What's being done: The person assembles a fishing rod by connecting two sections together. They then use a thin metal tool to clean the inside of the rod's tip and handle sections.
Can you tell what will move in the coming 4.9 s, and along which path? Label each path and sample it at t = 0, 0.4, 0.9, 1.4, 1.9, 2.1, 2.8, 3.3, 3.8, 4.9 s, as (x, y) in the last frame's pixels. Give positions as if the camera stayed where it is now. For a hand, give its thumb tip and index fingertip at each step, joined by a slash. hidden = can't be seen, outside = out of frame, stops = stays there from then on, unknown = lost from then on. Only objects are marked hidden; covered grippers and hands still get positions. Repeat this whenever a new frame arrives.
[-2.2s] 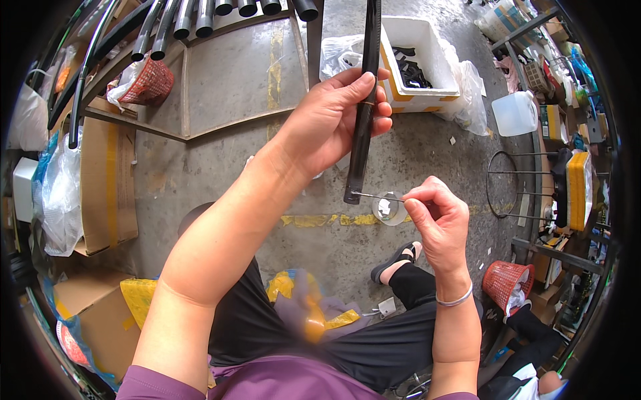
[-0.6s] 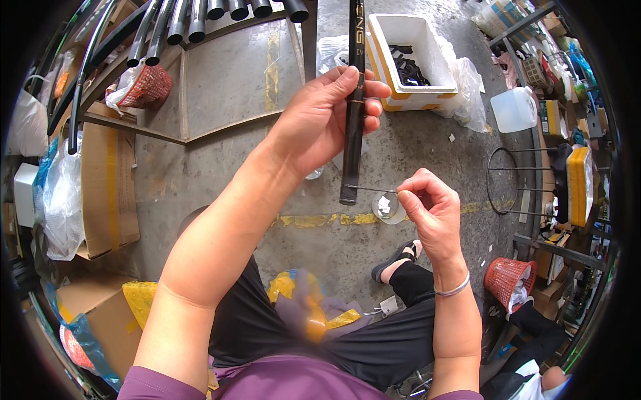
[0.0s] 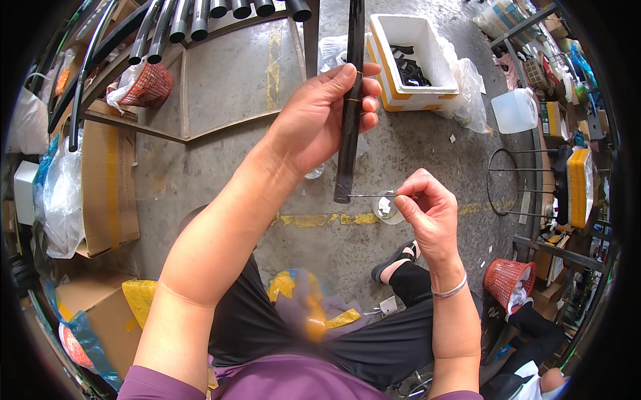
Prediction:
long black fishing rod section: (355, 72) (355, 71) (356, 73) (337, 70) (344, 78) (347, 73) (354, 54) (360, 57) (357, 62) (369, 83)
thin metal tool: (373, 195) (380, 190) (373, 187) (335, 176) (318, 171) hidden hidden hidden hidden hidden
white plastic bag of black handles: (335, 53) (335, 53) (335, 53) (335, 53) (335, 53) (335, 53) (335, 53) (346, 59) (349, 75) (403, 161)
left hand: (349, 65)/(376, 73) (344, 64)/(375, 72) (346, 68)/(375, 75) (327, 61)/(357, 66) (337, 68)/(362, 69) (338, 69)/(364, 70) (349, 71)/(368, 75) (356, 70)/(374, 73) (346, 70)/(370, 73) (365, 75)/(380, 78)
right hand: (395, 200)/(399, 196) (404, 195)/(405, 196) (398, 192)/(401, 193) (346, 183)/(346, 183) (326, 173)/(332, 178) (339, 171)/(338, 181) (331, 102)/(333, 94) (353, 104)/(353, 103) (365, 124)/(366, 114) (386, 173)/(380, 167)

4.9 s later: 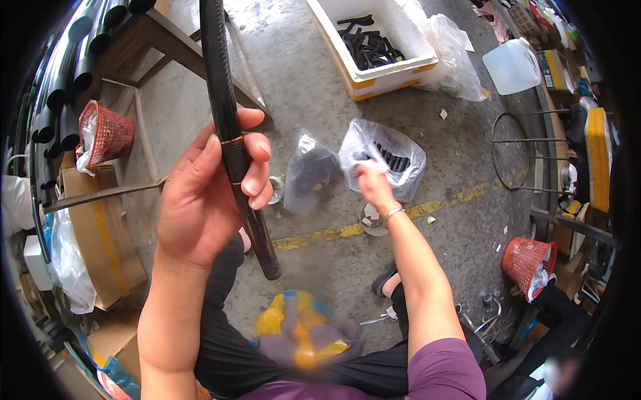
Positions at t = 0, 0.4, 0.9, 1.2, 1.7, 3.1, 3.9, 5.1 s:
long black fishing rod section: (229, 135) (235, 137) (226, 81) (218, 67) (207, 69) (379, 347) (399, 300) (333, 324)
short black rod handle section: hidden hidden hidden (406, 150) (464, 225) outside outside outside
left hand: (210, 135)/(255, 111) (215, 133)/(261, 112) (213, 140)/(266, 116) (211, 131)/(257, 114) (237, 136)/(260, 145) (438, 384)/(444, 312) (322, 356)/(450, 262) (105, 288)/(419, 310)
right hand: (364, 177)/(356, 171) (388, 160)/(395, 157) (379, 162)/(392, 161) (393, 153)/(403, 156) (471, 221)/(458, 228) outside outside outside

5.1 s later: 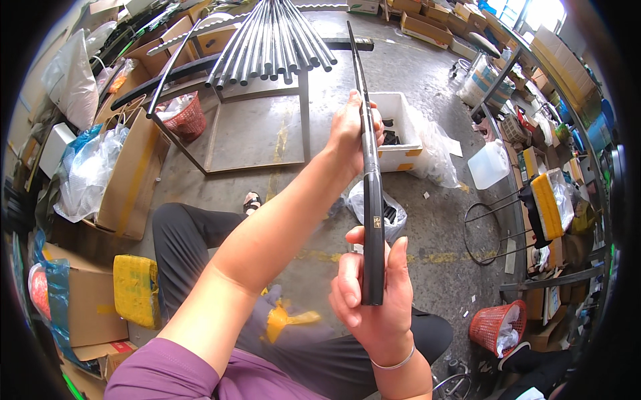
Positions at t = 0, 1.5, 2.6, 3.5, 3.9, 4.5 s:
short black rod handle section: (374, 236) (365, 231) (361, 232) (362, 230) stops
left hand: (352, 92)/(373, 108) (346, 90)/(364, 104) stops
right hand: (405, 236)/(351, 231) (392, 230)/(345, 227) (388, 235)/(342, 235) (400, 235)/(341, 231) stops

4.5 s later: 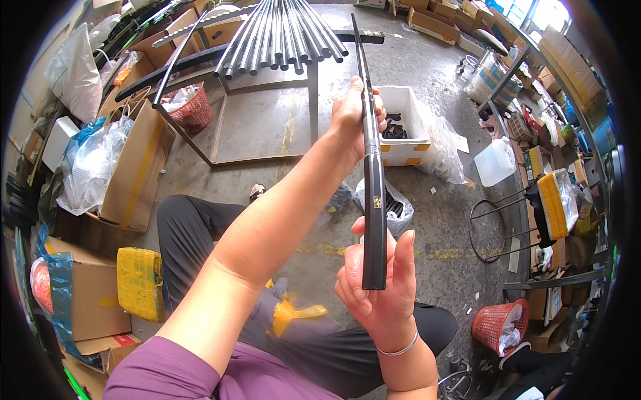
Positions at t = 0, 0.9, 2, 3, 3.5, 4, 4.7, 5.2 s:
short black rod handle section: (375, 220) (372, 222) (371, 222) (368, 220) (366, 220) (361, 218) (357, 220) (355, 219)
right hand: (417, 230)/(358, 224) (417, 228)/(357, 218) (416, 228)/(355, 217) (413, 225)/(352, 215) (410, 224)/(349, 214) (394, 329)/(386, 200) (350, 315)/(375, 216) (343, 310)/(372, 213)

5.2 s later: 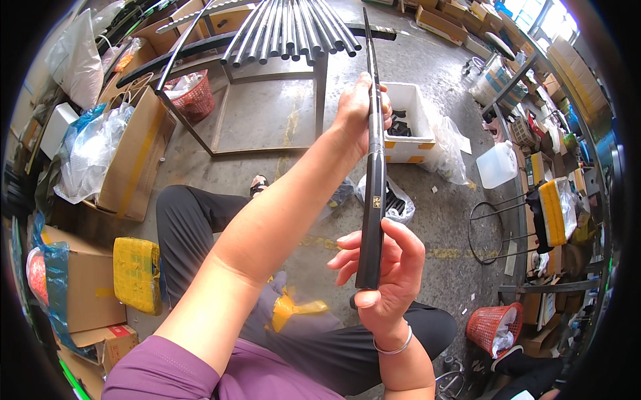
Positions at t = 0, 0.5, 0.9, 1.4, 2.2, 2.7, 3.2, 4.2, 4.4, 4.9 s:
long black fishing rod section: (376, 93) (376, 92) (377, 92) (377, 92) (383, 87) (393, 86) (398, 89) (379, 104) (357, 125) (356, 131)
short black rod handle section: (373, 220) (374, 215) (374, 209) (375, 201) (381, 209) (390, 216) (403, 215) (362, 219) (332, 226) (344, 167)
left hand: (363, 74)/(382, 90) (365, 75)/(382, 91) (365, 75)/(383, 92) (367, 76)/(383, 94) (375, 73)/(391, 92) (385, 71)/(400, 91) (386, 76)/(403, 95) (371, 73)/(381, 94) (360, 89)/(373, 108) (358, 110)/(363, 127)
right hand: (360, 313)/(387, 213) (364, 299)/(389, 206) (363, 290)/(388, 204) (371, 275)/(389, 195) (372, 297)/(395, 203) (379, 308)/(404, 209) (392, 307)/(413, 210) (494, 243)/(470, 216) (465, 235)/(451, 230) (369, 246)/(371, 243)

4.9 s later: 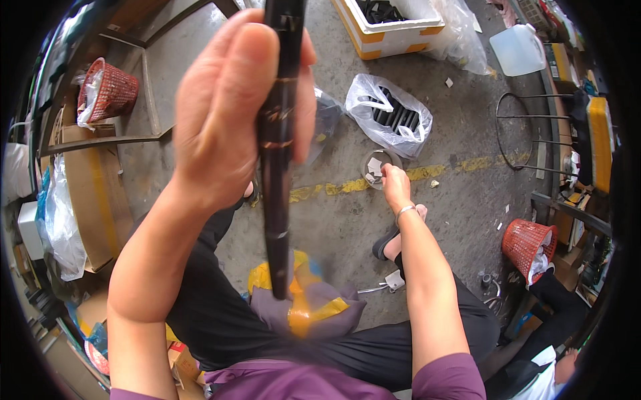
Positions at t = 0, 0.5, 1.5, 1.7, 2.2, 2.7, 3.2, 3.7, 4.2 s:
long black fishing rod section: (281, 85) (284, 64) (325, 77) (344, 79) (247, 39) (257, 14) (233, 31) (209, 35) (207, 37)
short black rod handle section: (277, 250) (317, 191) (320, 211) (332, 244) (271, 328) (287, 297) (250, 322) (226, 323) (225, 323)
small white wipe: hidden hidden hidden hidden hidden (407, 189) (296, 253) (251, 249) (246, 247)
left hand: (246, 16)/(309, 51) (260, 1)/(303, 36) (327, 32)/(337, 61) (345, 30)/(361, 67) (236, 3)/(299, 29) (243, 32)/(298, 54) (205, 15)/(271, 44) (196, 19)/(241, 39) (187, 20)/(242, 40)
right hand: (384, 178)/(385, 173) (373, 175)/(374, 172) (383, 169)/(385, 166) (379, 173)/(385, 172) (415, 146)/(429, 140) (408, 207)/(416, 198) (313, 246)/(299, 244) (275, 244)/(258, 247) (270, 244)/(254, 244)

